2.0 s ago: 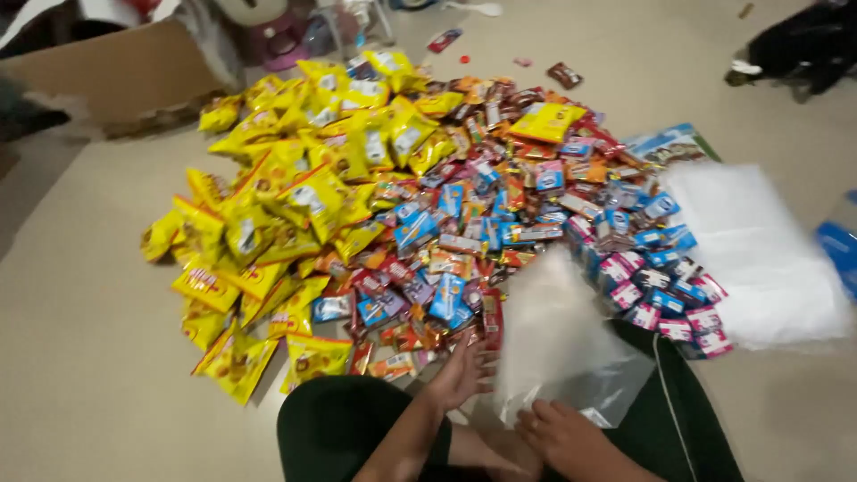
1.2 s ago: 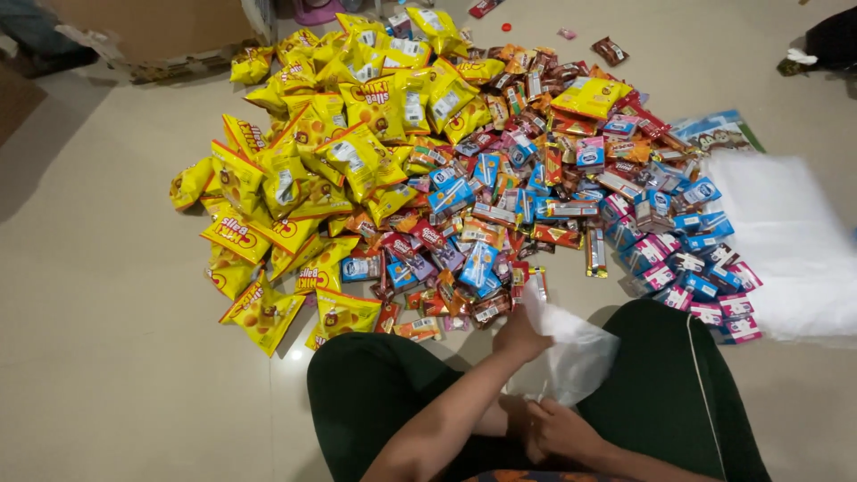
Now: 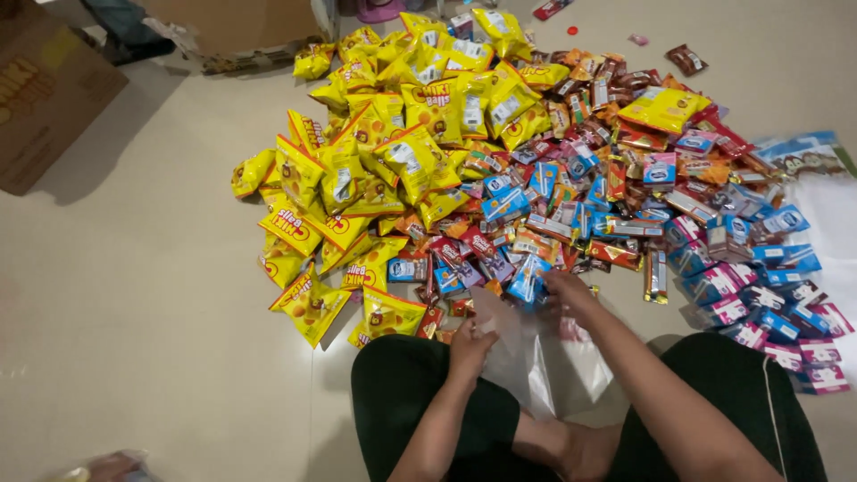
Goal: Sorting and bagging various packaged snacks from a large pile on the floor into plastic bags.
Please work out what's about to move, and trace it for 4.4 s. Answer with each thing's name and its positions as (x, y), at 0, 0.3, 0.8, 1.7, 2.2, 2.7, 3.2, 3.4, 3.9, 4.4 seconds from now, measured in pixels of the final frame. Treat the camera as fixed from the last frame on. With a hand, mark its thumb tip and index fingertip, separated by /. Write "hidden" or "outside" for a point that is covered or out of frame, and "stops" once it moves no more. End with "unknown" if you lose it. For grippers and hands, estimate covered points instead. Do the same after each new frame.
clear plastic bag: (536, 355) (524, 349) (536, 348) (538, 369) (558, 343) (576, 367) (566, 383) (564, 382) (568, 358) (570, 336)
blue and brown milk carton: (528, 280) (529, 271) (512, 313) (520, 362) (554, 350) (559, 360) (570, 374) (582, 372) (574, 362) (571, 344)
left hand: (498, 330)/(489, 320) (496, 334)/(491, 320) (496, 323)/(505, 320) (502, 345)/(512, 347) (526, 320)/(529, 288) (547, 378)/(536, 308) (511, 413)/(499, 402) (484, 376)/(502, 341) (502, 359)/(522, 322) (520, 362)/(518, 312)
right hand: (538, 271)/(544, 275) (512, 283)/(536, 273) (510, 306)/(512, 294) (548, 356)/(537, 341) (607, 334)/(594, 309) (582, 304)/(566, 273) (614, 350)/(608, 349) (626, 350)/(623, 346) (613, 332)/(618, 344) (574, 311)/(586, 314)

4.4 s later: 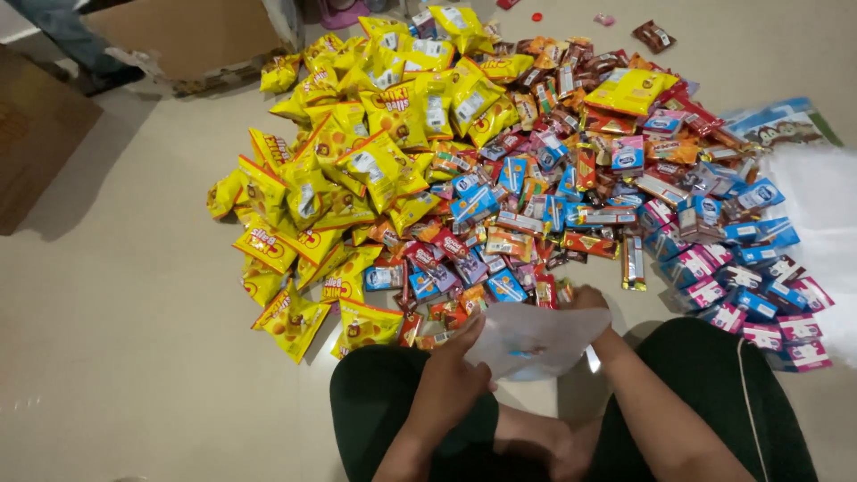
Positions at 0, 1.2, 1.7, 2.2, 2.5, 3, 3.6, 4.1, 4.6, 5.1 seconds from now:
clear plastic bag: (536, 340) (516, 362) (529, 362) (526, 337) (521, 350) (526, 348) (524, 361) (513, 377) (514, 365) (516, 372)
blue and brown milk carton: (526, 353) (510, 370) (515, 366) (502, 339) (503, 336) (500, 343) hidden hidden hidden hidden
gold and red wafer bar: (566, 292) (480, 358) (476, 360) hidden hidden hidden hidden hidden hidden hidden
orange snack packet: (510, 244) (510, 244) (510, 244) (510, 244) (501, 240) (585, 236) (509, 357) (507, 354) (504, 350) (497, 356)
red snack packet: (545, 291) (545, 291) (545, 291) (545, 291) (545, 291) (545, 291) (545, 291) (546, 305) (582, 270) (495, 376)
left hand: (486, 371)/(484, 318) (485, 369)/(483, 308) (480, 384)/(476, 313) (475, 376)/(479, 310) (476, 410)/(489, 345) (483, 396)/(479, 325) (470, 393)/(471, 327) (500, 453)/(510, 379) (480, 406)/(485, 343) (468, 394)/(464, 329)
right hand: (558, 306)/(571, 308) (508, 368)/(498, 346) (605, 359)/(572, 347) (528, 246)/(522, 231) (510, 260)/(508, 230) (594, 253)/(599, 229) (545, 337)/(537, 306) (544, 284)/(553, 274) (599, 266)/(603, 260) (530, 378)/(518, 364)

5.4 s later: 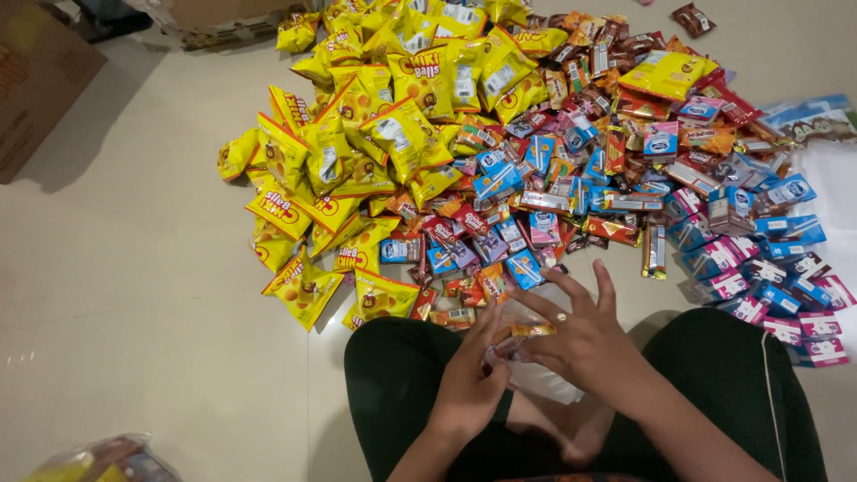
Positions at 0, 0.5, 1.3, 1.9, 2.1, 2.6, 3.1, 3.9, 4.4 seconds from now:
clear plastic bag: (538, 351) (555, 331) (562, 322) (560, 326) (563, 331) (566, 339) (559, 347) (536, 340) (536, 340)
orange snack packet: (532, 331) (541, 334) (549, 325) (546, 325) (546, 328) (545, 341) (543, 346) (542, 337) (542, 337)
red snack packet: (509, 348) (501, 341) (509, 329) (514, 336) (515, 342) hidden hidden hidden hidden
small dark candy packet: (577, 244) (577, 244) (577, 244) (583, 252) (588, 268) (606, 314) (596, 323) hidden hidden
left hand: (503, 363)/(500, 304) (495, 358)/(493, 301) (502, 350)/(503, 295) (514, 366)/(516, 297) (524, 378)/(522, 302) (536, 350)/(523, 286) (525, 356)/(514, 291) (394, 281)/(381, 266) (385, 290)/(369, 281)
right hand: (519, 357)/(516, 358) (613, 301)/(588, 294) (606, 263)/(606, 240) (574, 254)/(577, 250) (582, 268)/(591, 272) (569, 311)/(569, 294) (594, 331)/(569, 279) (593, 246)/(591, 213) (678, 276)/(686, 238)

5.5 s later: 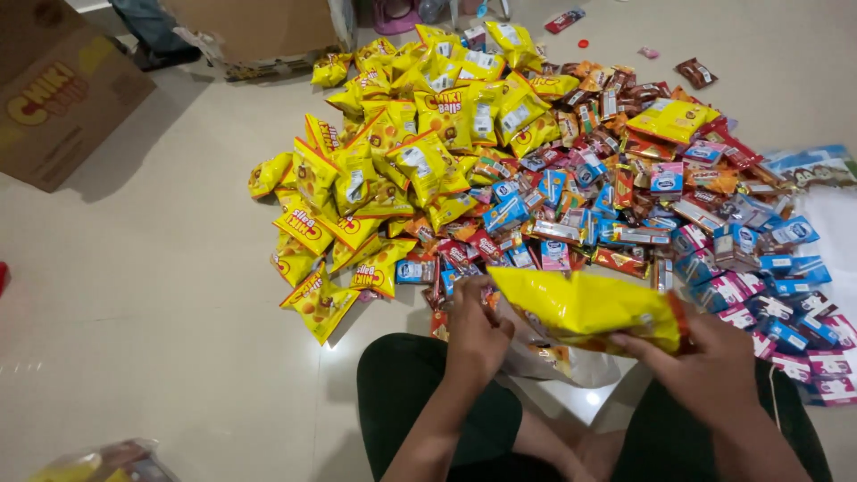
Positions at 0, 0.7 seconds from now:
clear plastic bag: (549, 351) (550, 378)
yellow Chiki Balls bag: (589, 308) (543, 359)
left hand: (506, 324)/(494, 282) (510, 373)/(514, 326)
right hand: (623, 351)/(650, 312) (555, 380)/(546, 337)

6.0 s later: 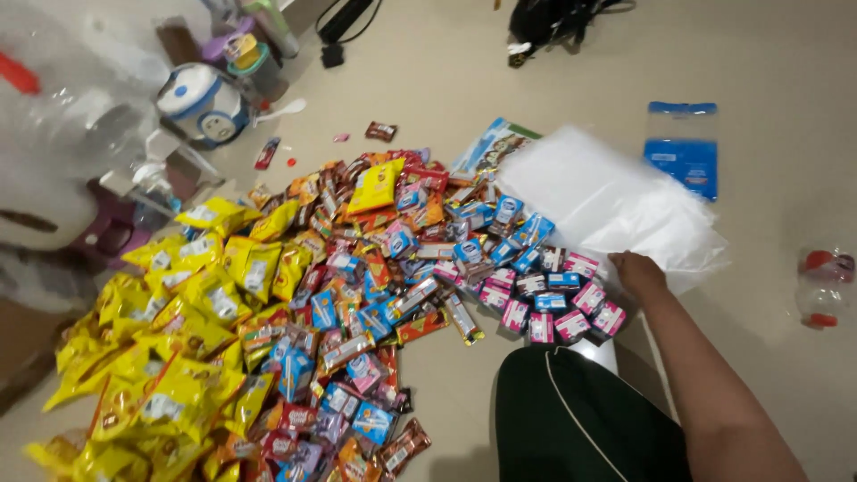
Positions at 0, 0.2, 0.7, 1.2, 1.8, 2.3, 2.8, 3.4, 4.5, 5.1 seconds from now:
clear plastic bag: (616, 208) (614, 207) (610, 208) (554, 233) (435, 438) (424, 458) (426, 460) (391, 476) (400, 457) (394, 465)
blue and brown milk carton: hidden hidden hidden (453, 270) (453, 270) (453, 270) (453, 270) (453, 270) (453, 270) (444, 243)
right hand: (617, 259)/(614, 259) (618, 266)/(624, 265) (612, 260)/(639, 262) (581, 272)/(566, 260) outside outside outside outside (402, 424)/(407, 417) (447, 273)/(464, 236)

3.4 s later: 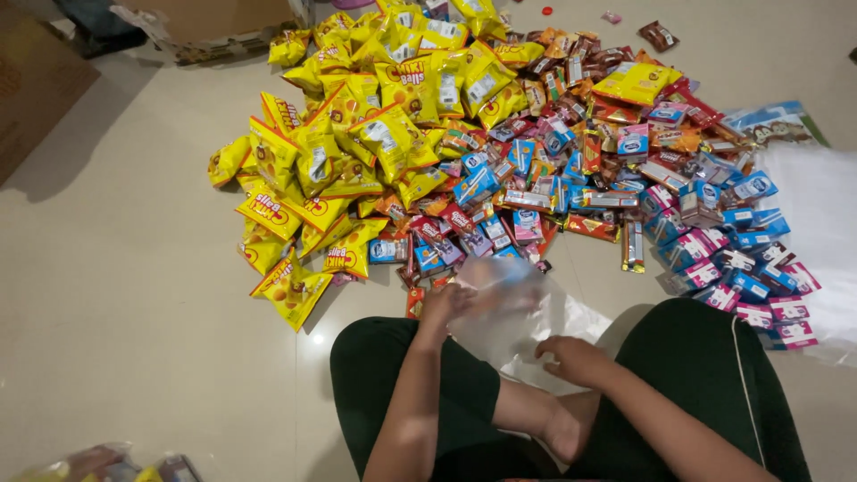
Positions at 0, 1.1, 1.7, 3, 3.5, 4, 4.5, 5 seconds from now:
clear plastic bag: (525, 319) (535, 312) (527, 314) (556, 303) (550, 294) (544, 277) (589, 301) (606, 309)
blue and brown milk carton: (700, 205) (700, 205) (697, 179) (522, 298) (544, 285) (528, 297) (558, 287) (577, 278)
left hand: (462, 287)/(468, 289) (488, 314)/(499, 305) (490, 307)/(481, 292) (517, 334)/(507, 292) (511, 300)/(513, 256) (499, 298)/(508, 247) (548, 330)/(546, 266) (563, 348)/(563, 275)
right hand: (548, 367)/(537, 359) (554, 291)/(551, 291) (662, 208)/(705, 187) (517, 306)/(526, 297) (576, 284)/(569, 261) (604, 262)/(595, 255) (608, 249)/(627, 240) (633, 227)/(637, 230)

